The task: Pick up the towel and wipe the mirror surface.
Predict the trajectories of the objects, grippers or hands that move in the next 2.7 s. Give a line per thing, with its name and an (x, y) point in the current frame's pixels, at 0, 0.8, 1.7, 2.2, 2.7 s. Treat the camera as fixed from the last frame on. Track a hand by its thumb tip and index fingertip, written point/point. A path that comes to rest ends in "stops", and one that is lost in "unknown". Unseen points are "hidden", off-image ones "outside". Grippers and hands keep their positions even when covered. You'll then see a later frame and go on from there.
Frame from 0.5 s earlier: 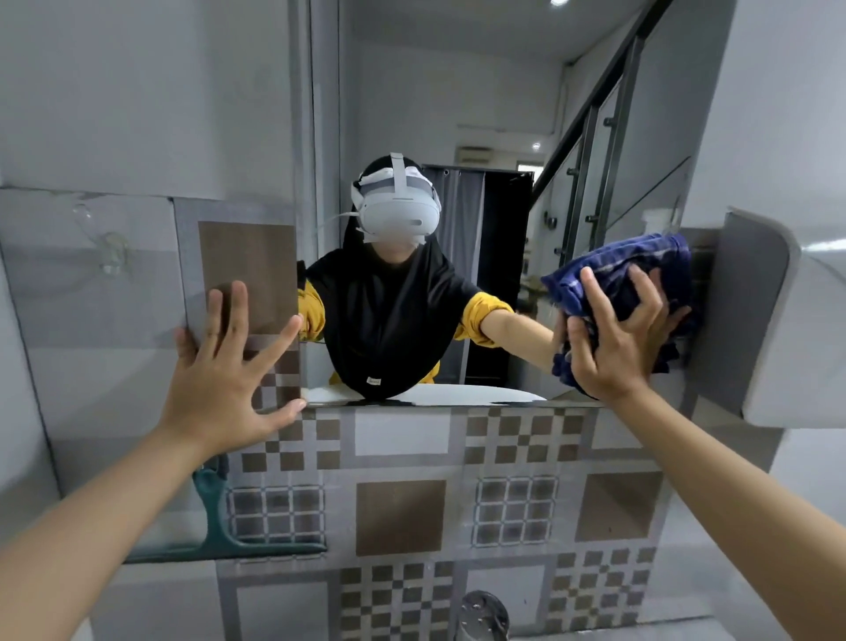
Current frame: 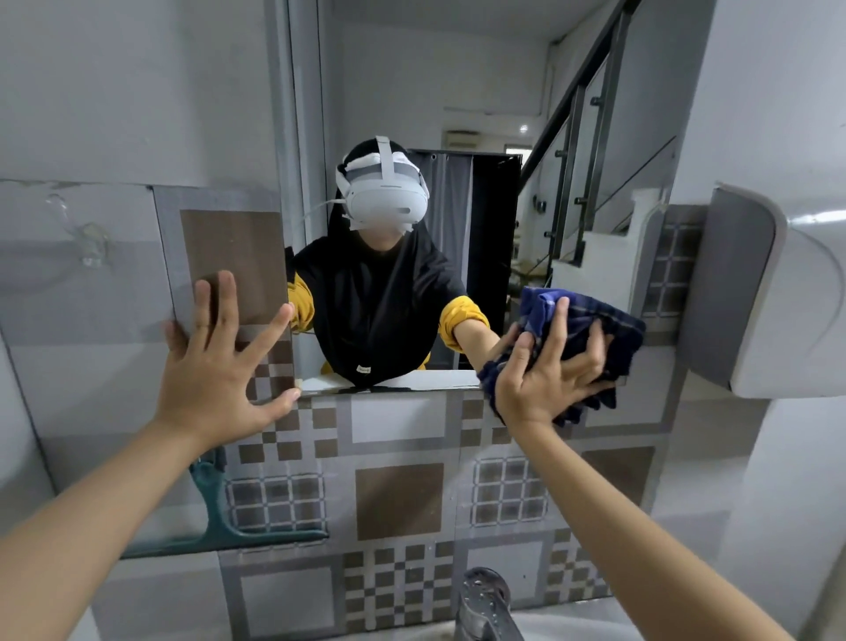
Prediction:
blue plaid towel: (568, 348) (329, 338) (79, 384) (46, 294) (91, 292)
left hand: (306, 384)/(284, 301) (228, 314)/(253, 295) (38, 273)/(58, 259) outside (30, 240)/(55, 220)
right hand: (527, 332)/(559, 301) (273, 324)/(299, 278) (152, 294)/(97, 285) (28, 230)/(52, 186) (71, 221)/(92, 209)

